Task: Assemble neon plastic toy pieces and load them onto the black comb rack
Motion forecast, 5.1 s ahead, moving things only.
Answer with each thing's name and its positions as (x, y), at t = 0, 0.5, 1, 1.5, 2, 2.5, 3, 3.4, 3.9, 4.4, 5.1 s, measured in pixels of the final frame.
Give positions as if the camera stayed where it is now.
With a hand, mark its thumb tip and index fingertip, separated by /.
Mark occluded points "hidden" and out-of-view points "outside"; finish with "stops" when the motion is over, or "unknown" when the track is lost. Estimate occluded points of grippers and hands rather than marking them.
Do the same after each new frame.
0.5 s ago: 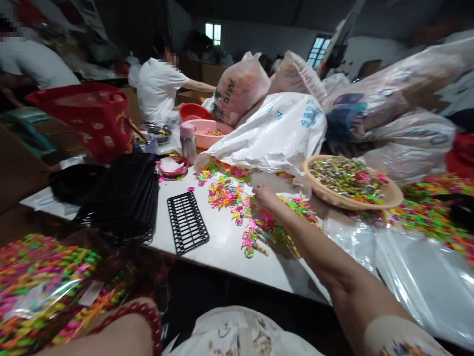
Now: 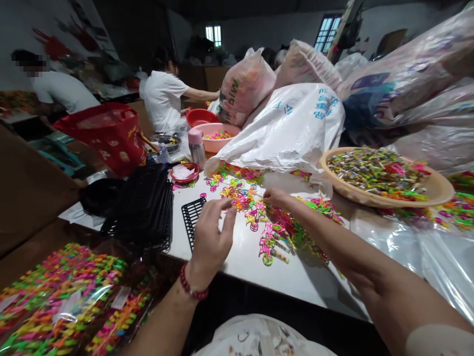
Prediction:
pink toy bicycle: hidden hidden (234, 197) (257, 237) (258, 247) (261, 251) (265, 254) (263, 256) (264, 254) hidden hidden
left hand: (231, 218)/(233, 210) (248, 205)/(250, 203) (236, 187)/(231, 192) (251, 221)/(258, 228) (263, 240)/(257, 244) (262, 237)/(255, 246) (264, 240)/(259, 250) (261, 241)/(256, 254) (261, 239)/(257, 251) (252, 220)/(253, 218) (232, 205)/(237, 200)
right hand: (264, 200)/(265, 203) (267, 200)/(263, 194) (276, 232)/(275, 233) (271, 244)/(267, 240) (271, 249)/(264, 234) (270, 253)/(268, 258) (270, 257)/(269, 265) (268, 262)/(265, 265) (268, 265)/(262, 264) (295, 234)/(291, 231) (272, 232)/(269, 235)

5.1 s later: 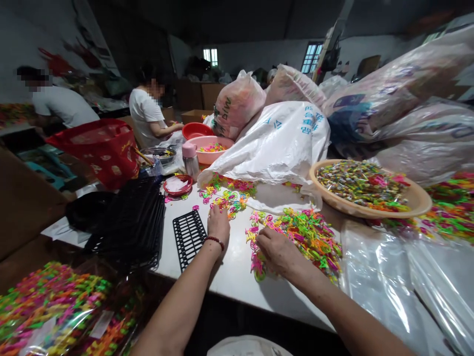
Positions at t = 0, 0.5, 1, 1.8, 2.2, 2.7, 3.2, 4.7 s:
black plastic comb rack: (190, 238) (190, 238) (190, 238) (190, 238) (190, 238) (190, 238) (190, 238) (214, 246)
orange and yellow toy bicycle: hidden (212, 206) (215, 226) (239, 259) (242, 263) (242, 263) (241, 266) (245, 237)
left hand: (224, 218)/(229, 212) (216, 200)/(214, 203) (218, 223)/(214, 223) (234, 242)/(232, 246) (237, 246)/(235, 251) (238, 247)/(236, 254) (239, 248)/(235, 258) (197, 287)/(210, 274)
right hand: (263, 247)/(260, 250) (251, 197)/(253, 195) unknown

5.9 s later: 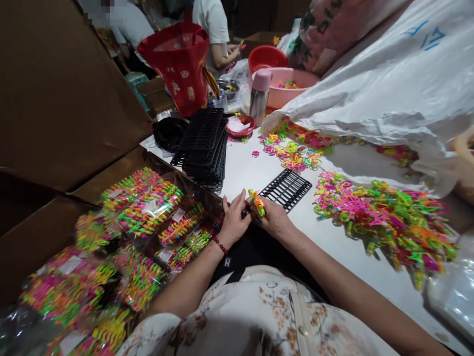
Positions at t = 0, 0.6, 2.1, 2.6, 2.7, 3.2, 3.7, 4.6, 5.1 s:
pink toy bicycle: hidden hidden (304, 194) (293, 184) (291, 183) (282, 175) (275, 184) (282, 196) (282, 196)
left hand: (251, 212)/(247, 189) (252, 204)/(253, 186) (266, 196)/(273, 178) unknown
right hand: (255, 210)/(249, 204) (257, 202)/(252, 202) (282, 194)/(282, 197) (284, 79)/(280, 61) (297, 44)/(290, 5) (265, 182)/(267, 187) (264, 192)/(266, 196) (316, 214)/(318, 212) (395, 241)/(388, 241)

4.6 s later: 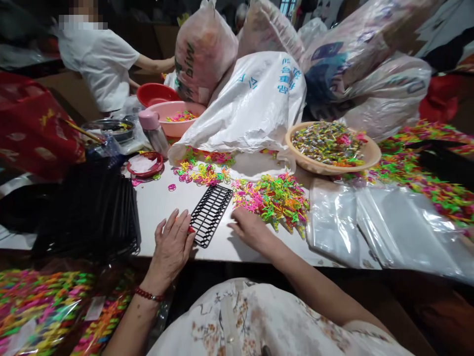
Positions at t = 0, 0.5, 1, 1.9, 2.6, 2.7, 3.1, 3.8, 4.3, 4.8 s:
green toy bicycle: hidden hidden (223, 216) (190, 224) (190, 227) (190, 227) (190, 227) (190, 227) (190, 227) hidden
magenta toy bicycle: hidden hidden hidden hidden (255, 206) (253, 204) (246, 190) (249, 187) (262, 182) (240, 201)
right hand: (230, 225)/(231, 222) (279, 217)/(278, 218) (219, 220)/(220, 220) (191, 227)/(186, 224) (259, 218)/(258, 214) (256, 214)/(257, 207) (248, 200)/(247, 198) (247, 194)/(246, 195) (259, 190)/(256, 188) (226, 214)/(225, 212)

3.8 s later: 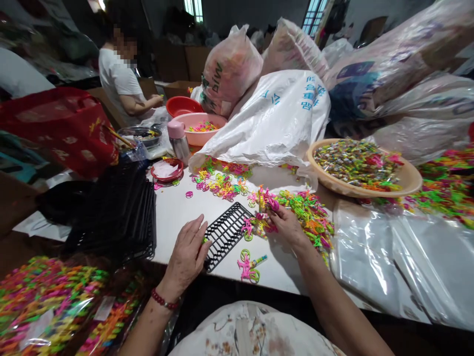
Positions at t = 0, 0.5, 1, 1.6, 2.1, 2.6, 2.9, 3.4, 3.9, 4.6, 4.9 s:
magenta toy bicycle: (268, 203) (283, 199) (259, 217) (209, 225) (211, 236) hidden hidden hidden hidden hidden hidden
pink toy bicycle with green wheels: (248, 267) (248, 267) (248, 267) (248, 267) (248, 267) (248, 267) (248, 267) (248, 267) (248, 267) (248, 267) (233, 226)
pink toy bicycle with green wheels: hidden hidden hidden hidden hidden (251, 229) (239, 219) (213, 225) (213, 229) hidden hidden
left hand: (208, 241)/(211, 224) (209, 241)/(211, 221) (204, 241)/(208, 223) (196, 246)/(202, 224) (209, 245)/(210, 222) (213, 238)/(215, 221) (209, 239)/(214, 226) (208, 239)/(212, 216) (210, 239)/(212, 216) (213, 236)/(217, 221) (206, 237)/(215, 223)
right hand: (266, 210)/(264, 211) (280, 208)/(276, 205) (244, 230)/(242, 228) (204, 234)/(207, 236) (208, 238)/(203, 240) (260, 235)/(260, 237) (234, 226)/(234, 226) (216, 229)/(210, 232) (214, 231)/(204, 227) (261, 266)/(255, 268) (229, 232)/(231, 235)

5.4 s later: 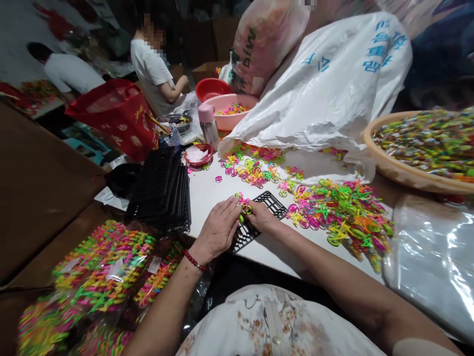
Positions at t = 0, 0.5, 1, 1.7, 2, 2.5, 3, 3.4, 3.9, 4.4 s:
pink toy bicycle with green wheels: (244, 206) (242, 218) hidden hidden hidden hidden hidden hidden hidden hidden
pink and lime toy bicycle: hidden hidden (252, 192) (245, 211) (245, 217) (246, 217) hidden hidden hidden hidden
pink and yellow toy bicycle: hidden hidden hidden hidden hidden (287, 189) (264, 197) (248, 210) (251, 220) hidden
left hand: (237, 222)/(246, 206) (236, 222)/(245, 205) (237, 221)/(245, 202) (236, 222)/(244, 201) (241, 225)/(247, 207) (243, 221)/(247, 208) (239, 222)/(247, 204) (239, 222)/(248, 201) (252, 226)/(258, 209) (250, 226)/(256, 206)
right hand: (243, 212)/(240, 212) (250, 201)/(253, 200) (246, 202)/(248, 202) (244, 216)/(240, 215) (246, 216)/(240, 213) (292, 191)/(292, 195) (255, 205)/(257, 206) (247, 213)/(247, 218) (256, 219)/(249, 214) (309, 206)/(305, 205)

